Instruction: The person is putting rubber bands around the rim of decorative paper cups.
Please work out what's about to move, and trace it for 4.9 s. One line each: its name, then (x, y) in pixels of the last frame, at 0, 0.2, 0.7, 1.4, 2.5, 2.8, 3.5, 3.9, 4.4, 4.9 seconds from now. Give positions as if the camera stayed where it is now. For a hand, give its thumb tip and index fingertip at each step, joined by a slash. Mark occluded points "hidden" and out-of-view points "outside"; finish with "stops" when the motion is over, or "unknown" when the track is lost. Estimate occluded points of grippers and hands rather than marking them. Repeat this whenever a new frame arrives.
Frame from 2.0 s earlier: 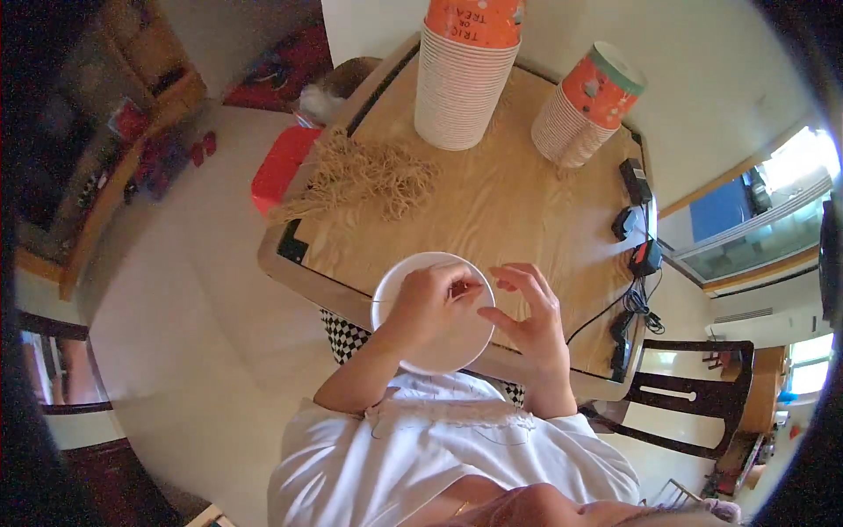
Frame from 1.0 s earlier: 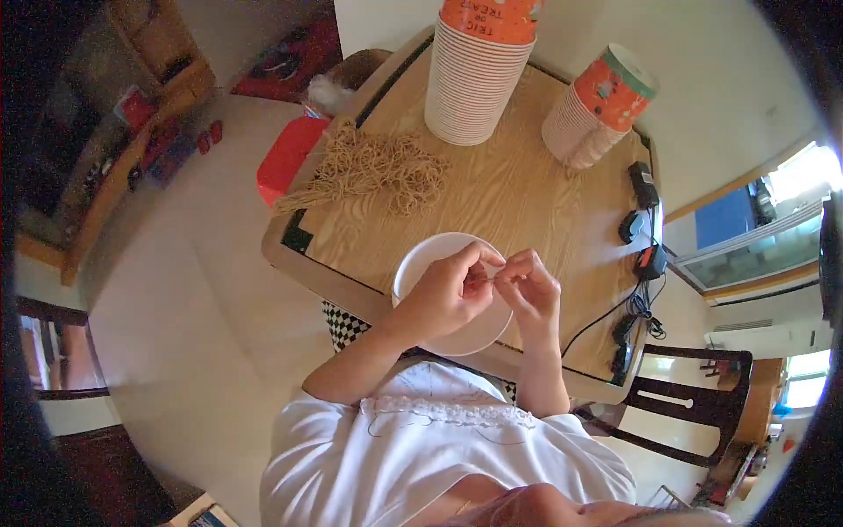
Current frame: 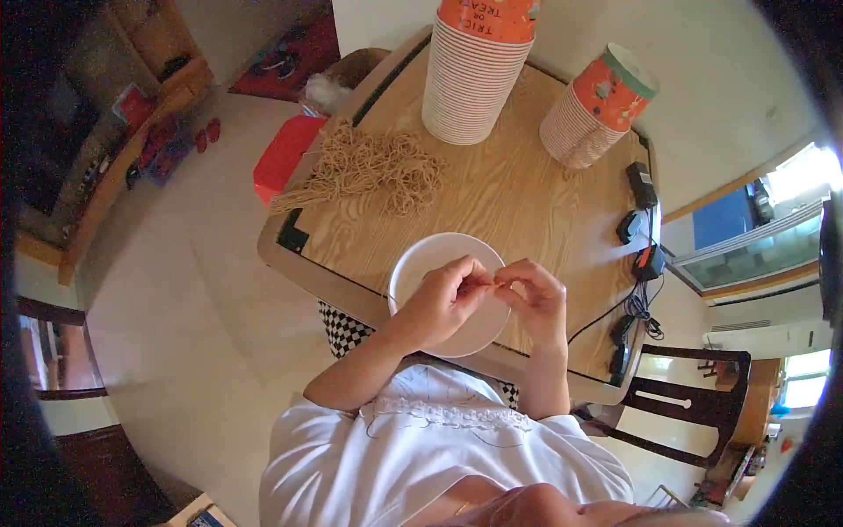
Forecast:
paper cup with white interior: (449, 295) (450, 295) (451, 296) (450, 294) (447, 295) (446, 294) (448, 294) (450, 304) (467, 338) (478, 344)
piece of tan twine: (495, 286) (495, 282) (501, 280) (501, 275) (486, 248) (486, 247) (489, 248) (491, 254) (486, 275) (501, 274)
left hand: (488, 292)/(483, 285) (489, 291)/(484, 282) (488, 286)/(486, 281) (490, 280)/(490, 274) (481, 262)/(477, 259) (479, 260)/(474, 258) (477, 261)/(476, 254) (480, 251)/(478, 245) (479, 285)/(472, 276) (499, 279)/(494, 283)
right hand: (497, 292)/(502, 284) (500, 288)/(505, 284) (507, 280)/(509, 278) (505, 278)/(509, 276) (499, 258)/(493, 252) (497, 257)/(490, 251) (503, 248)/(500, 247) (501, 250)/(498, 246) (495, 273)/(493, 277) (505, 247)/(503, 253)

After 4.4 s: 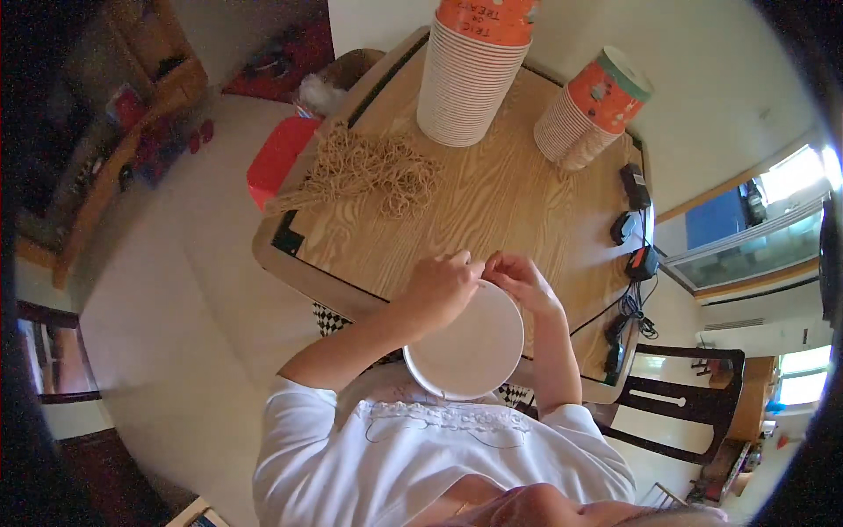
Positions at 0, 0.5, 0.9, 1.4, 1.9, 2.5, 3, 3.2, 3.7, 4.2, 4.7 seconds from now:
paper cup with white interior: (464, 340) (475, 346) (476, 354) (476, 354) (477, 356) (477, 355) (480, 357) (479, 354) (481, 353) (481, 352) (483, 344)
left hand: (476, 287)/(469, 278) (495, 280)/(490, 284) (481, 281)/(479, 282) (481, 284)/(480, 283) (482, 287)/(479, 286) (479, 285)/(474, 284) (481, 286)/(478, 287) (477, 284)/(475, 285) (478, 280)/(475, 283) (480, 281)/(477, 281) (474, 273)/(472, 276)
right hand: (491, 275)/(489, 279) (501, 249)/(499, 255) (489, 275)/(479, 275) (491, 268)/(488, 267) (500, 263)/(498, 270) (500, 280)/(493, 264) (491, 287)/(491, 283) (500, 281)/(501, 277) (514, 269)/(512, 275) (516, 267)/(517, 278) (516, 260)/(518, 274)

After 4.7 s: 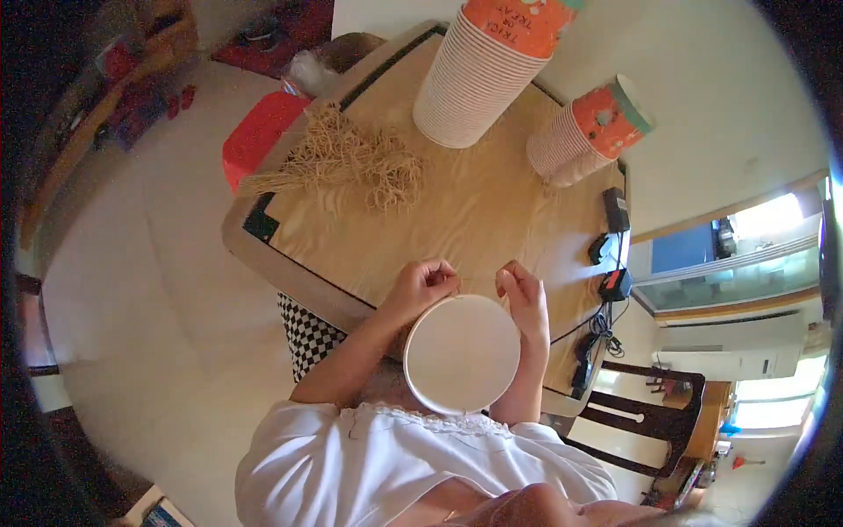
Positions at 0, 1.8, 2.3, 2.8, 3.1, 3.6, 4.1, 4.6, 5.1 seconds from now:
paper cup with white interior: (461, 354) (452, 369) (438, 377) (440, 374) (456, 364) (453, 367) (466, 361) stops
piece of tan twine: (458, 291) (461, 310) (437, 313) (437, 311) (457, 298) (459, 302) stops
left hand: (458, 282)/(455, 284) (455, 302)/(449, 306) (434, 303)/(432, 304) (437, 301)/(433, 305) (450, 293)/(450, 287) (454, 299)/(454, 300) (462, 295)/(460, 295) stops
right hand: (501, 273)/(501, 286) (465, 298)/(468, 307) (442, 303)/(439, 309) (443, 303)/(444, 308) (458, 290)/(459, 295) (461, 289)/(462, 293) (474, 289)/(469, 272) (469, 290)/(470, 285) (470, 292)/(472, 287)

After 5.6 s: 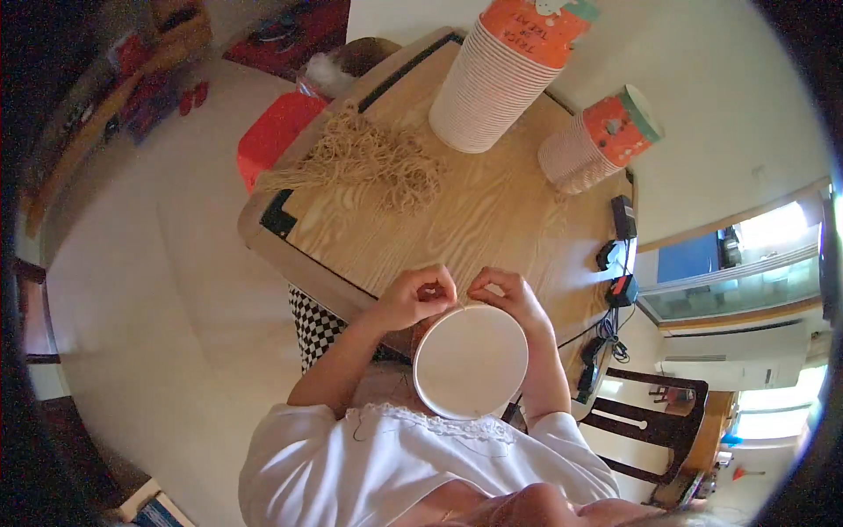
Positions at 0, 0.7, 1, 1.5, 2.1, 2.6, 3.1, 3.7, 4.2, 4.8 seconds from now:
piece of tan twine: (461, 302) (478, 306) (479, 305) (471, 302) (471, 296) (472, 295) (470, 296) (472, 291) (481, 295) (483, 299)
left hand: (454, 303)/(452, 300) (469, 306)/(470, 300) (476, 300)/(471, 302) (469, 312)/(471, 304) (467, 301)/(466, 287) (469, 288)/(464, 280) (466, 286)/(466, 278) (470, 288)/(468, 291) (479, 297)/(474, 296) (474, 299)/(468, 297)
right hand: (473, 294)/(473, 294) (477, 297)/(478, 295) (481, 299)/(482, 298) (484, 300)/(482, 297) (477, 297)/(475, 290) (473, 302)/(472, 288) (473, 310)/(471, 309) (483, 299)/(481, 297) (488, 291)/(488, 286) (499, 293)/(499, 297)

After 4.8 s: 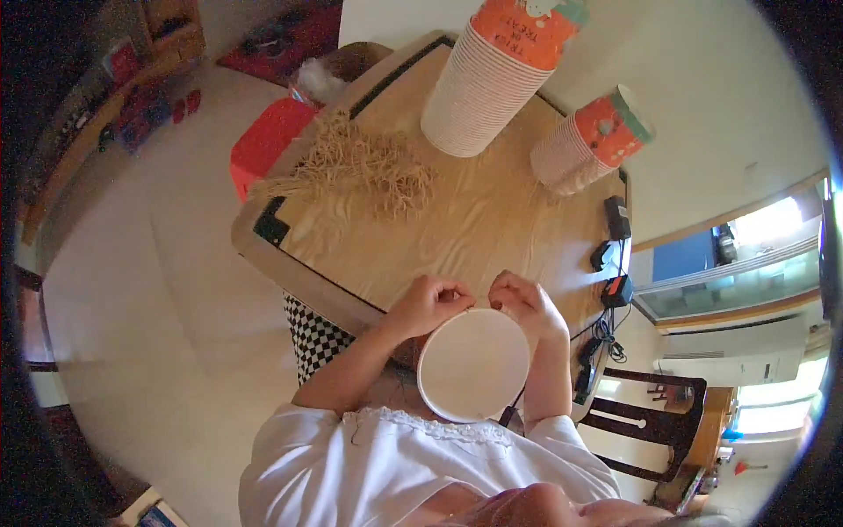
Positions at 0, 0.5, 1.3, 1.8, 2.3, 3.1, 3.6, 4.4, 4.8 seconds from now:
left hand: (470, 302)/(464, 301) (469, 301)/(464, 300) (467, 303)/(462, 301) (452, 301)/(457, 303) (464, 299)/(465, 295) stops
right hand: (495, 297)/(494, 301) (490, 296)/(486, 288) (486, 290)/(486, 288) (476, 290)/(473, 289) (477, 297)/(478, 295) (482, 303)/(487, 296) (478, 299)/(482, 293) stops

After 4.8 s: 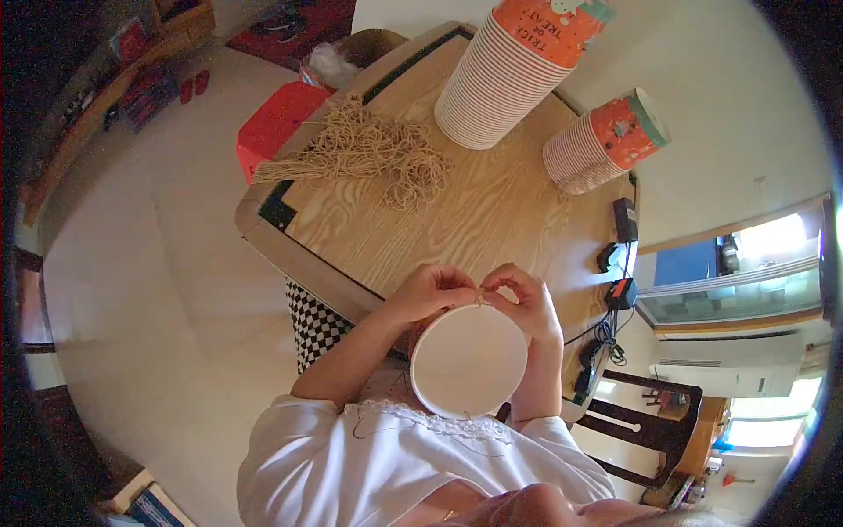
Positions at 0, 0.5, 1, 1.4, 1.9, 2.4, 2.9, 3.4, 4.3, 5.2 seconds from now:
right hand: (485, 295)/(488, 289) (486, 293)/(488, 288) (485, 293)/(483, 286) (486, 294)/(481, 284) (510, 263)/(506, 245) (482, 298)/(480, 300) (494, 277)/(490, 281) (490, 280)/(490, 272) (497, 290)/(497, 293) (488, 292)/(488, 288)

